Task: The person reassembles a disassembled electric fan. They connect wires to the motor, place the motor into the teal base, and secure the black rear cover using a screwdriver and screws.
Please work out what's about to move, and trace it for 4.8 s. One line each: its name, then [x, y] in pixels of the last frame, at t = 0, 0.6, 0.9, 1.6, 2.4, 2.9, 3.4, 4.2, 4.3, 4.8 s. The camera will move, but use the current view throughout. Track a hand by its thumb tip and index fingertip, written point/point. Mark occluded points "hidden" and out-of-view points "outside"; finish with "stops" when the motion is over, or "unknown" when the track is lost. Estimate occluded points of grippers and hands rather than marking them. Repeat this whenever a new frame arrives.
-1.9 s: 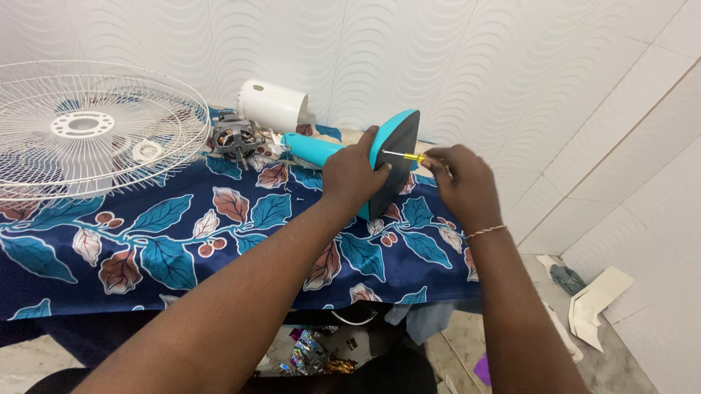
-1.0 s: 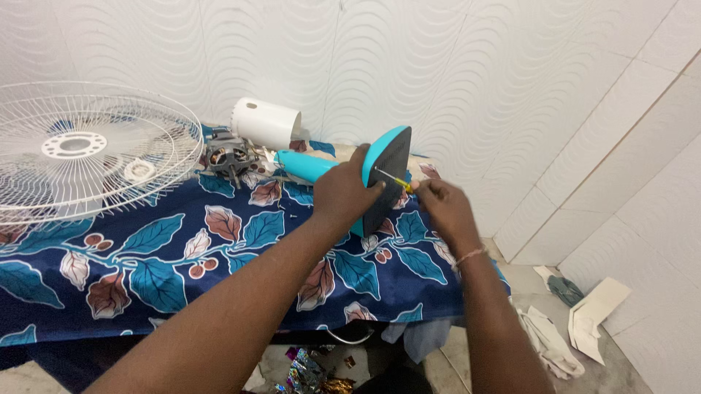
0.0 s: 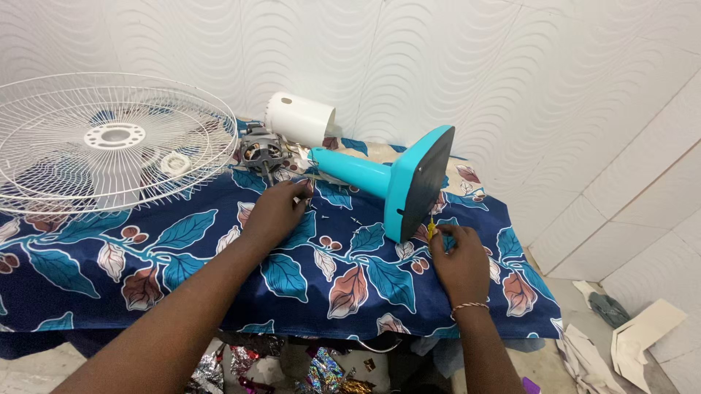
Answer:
teal fan base with black cover: [407, 183] [407, 183] [407, 183] [407, 183] [404, 185] [403, 183] [394, 165] [385, 160] stops
small silver screw: hidden hidden [328, 197] [427, 222] hidden hidden hidden hidden hidden hidden
left hand: [306, 202]/[308, 197] [319, 221]/[318, 215] [329, 201]/[327, 194] [420, 226]/[421, 221] [414, 236]/[385, 232] [409, 226]/[391, 219] [393, 213]/[376, 204] [406, 233]/[383, 207] [428, 228]/[414, 213] [436, 223]/[427, 210]
right hand: [434, 234]/[439, 229] [434, 234]/[438, 233] [435, 230]/[437, 230] [427, 233]/[434, 211] [473, 227]/[472, 220] [453, 226]/[453, 220] [457, 224]/[455, 216] [446, 206]/[438, 201] [445, 208]/[436, 203] [449, 212]/[436, 209]

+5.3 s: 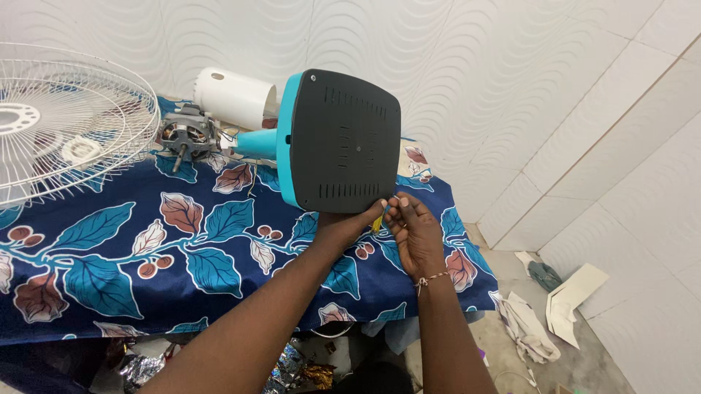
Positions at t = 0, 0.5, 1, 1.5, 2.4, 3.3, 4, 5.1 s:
yellow screwdriver: [377, 224] [377, 224] [377, 224] [377, 224] [386, 215] [429, 209] stops
right hand: [403, 201]/[399, 195] [399, 198]/[393, 197] [395, 197]/[393, 199] [397, 197]/[393, 196] [384, 217]/[391, 209] [465, 207]/[455, 206] [461, 205]/[456, 204] [460, 203]/[455, 203]

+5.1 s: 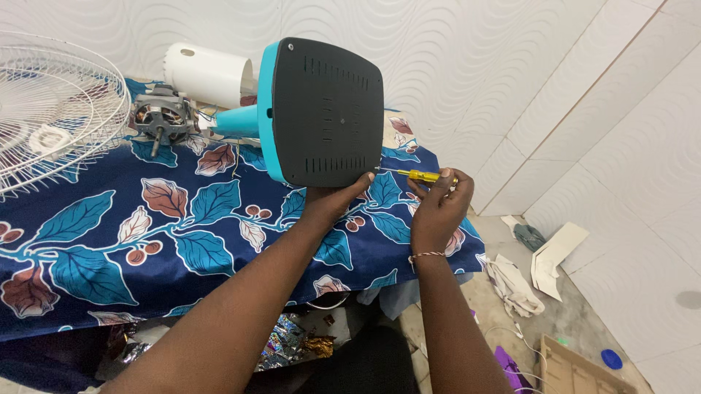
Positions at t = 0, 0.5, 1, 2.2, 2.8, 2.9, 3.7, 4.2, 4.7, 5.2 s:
right hand: [447, 171]/[442, 171] [440, 167]/[439, 162] [428, 163]/[443, 146] [429, 152]/[448, 140] [433, 153]/[451, 139] [437, 145]/[456, 136] [435, 147]/[442, 142] [425, 151]/[433, 138] [425, 158]/[447, 137] [419, 158]/[440, 139]

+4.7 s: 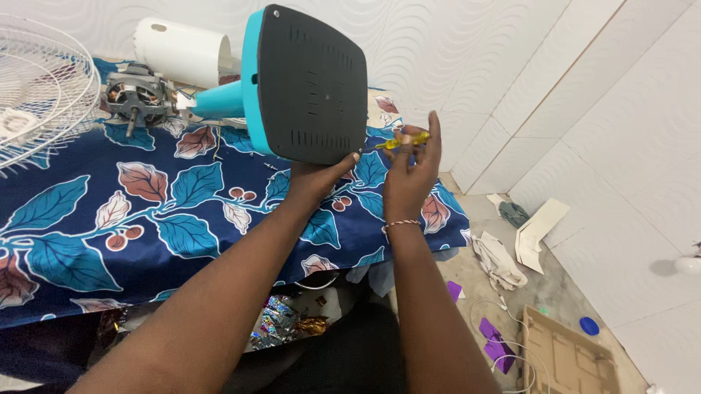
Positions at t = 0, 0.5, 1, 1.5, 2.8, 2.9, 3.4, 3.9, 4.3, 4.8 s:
yellow screwdriver: [394, 142] [392, 142] [392, 145] [391, 145] [386, 139] [387, 139] [388, 144] [401, 145] [374, 169] hidden
left hand: [358, 159]/[349, 141] [354, 159]/[344, 145] [351, 159]/[342, 144] [352, 159]/[345, 145] [353, 159]/[346, 147] [351, 159]/[346, 148] [352, 159]/[345, 147] [352, 157]/[344, 141] [357, 165]/[350, 148] [357, 173]/[354, 162]
right hand: [407, 134]/[428, 112] [401, 135]/[421, 115] [404, 132]/[419, 120] [393, 137]/[413, 130] [397, 131]/[412, 113] [397, 129]/[410, 116] [398, 130]/[412, 126] [404, 134]/[415, 130] [362, 170]/[366, 154] [358, 168]/[360, 136]

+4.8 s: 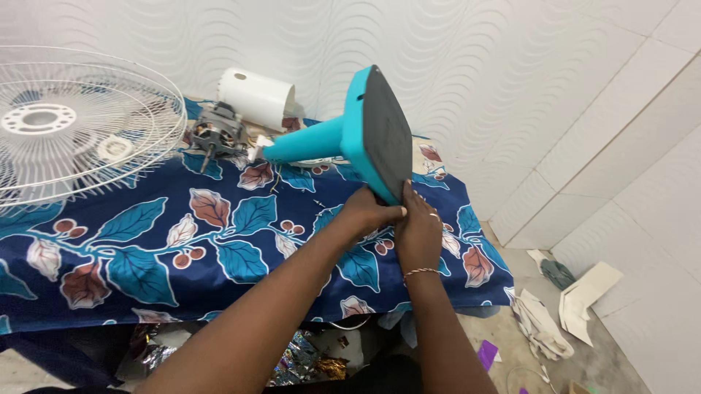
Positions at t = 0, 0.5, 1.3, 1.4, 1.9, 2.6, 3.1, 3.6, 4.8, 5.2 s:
small silver screw: hidden [278, 184] [278, 184] [278, 184] [278, 184] [281, 180] [283, 176] hidden hidden [370, 179]
left hand: [402, 214]/[399, 203] [296, 186]/[298, 177] [203, 186]/[210, 175] [202, 189]/[208, 176] [207, 188]/[215, 182] [206, 189]/[215, 184] [266, 158]/[266, 151] [397, 132]/[369, 99] [366, 184]/[354, 153] [363, 192]/[354, 160]
right hand: [403, 210]/[409, 181] [392, 210]/[403, 189] [406, 209]/[406, 195] [405, 210]/[402, 198] [305, 206]/[293, 190] [277, 200]/[272, 189] [286, 183]/[288, 176] [308, 182]/[321, 167] [381, 167]/[386, 161] [373, 184]/[377, 176]

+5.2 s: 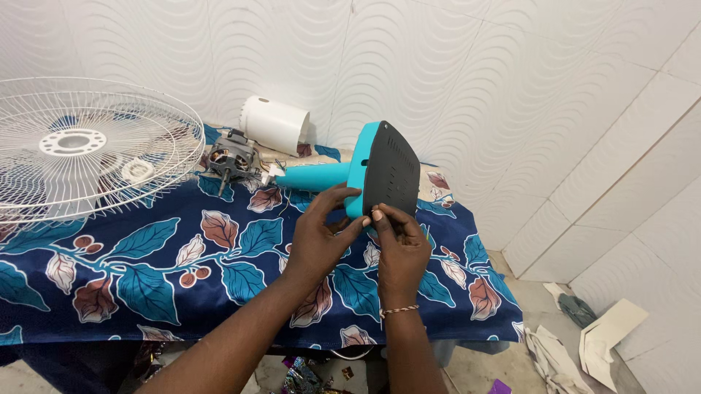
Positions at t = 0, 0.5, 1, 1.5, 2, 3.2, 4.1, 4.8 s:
yellow screwdriver: [424, 249] [424, 249] [424, 249] [424, 249] [424, 249] [470, 231] [430, 225] [429, 219]
small silver screw: [373, 209] [372, 215] [369, 217] [370, 219] hidden hidden [386, 217] [384, 217]
left hand: [366, 222]/[358, 191] [367, 224]/[358, 192] [363, 224]/[358, 194] [366, 223]/[357, 194] [377, 230]/[376, 212] [386, 219]/[383, 210] [384, 225]/[383, 212] [383, 227]/[382, 214]
right hand: [376, 215]/[380, 206] [374, 221]/[378, 213] [370, 226]/[373, 217] [370, 230]/[373, 216] [377, 239]/[379, 222] [497, 239]/[488, 239] [463, 221]/[456, 217] [461, 214]/[460, 203]

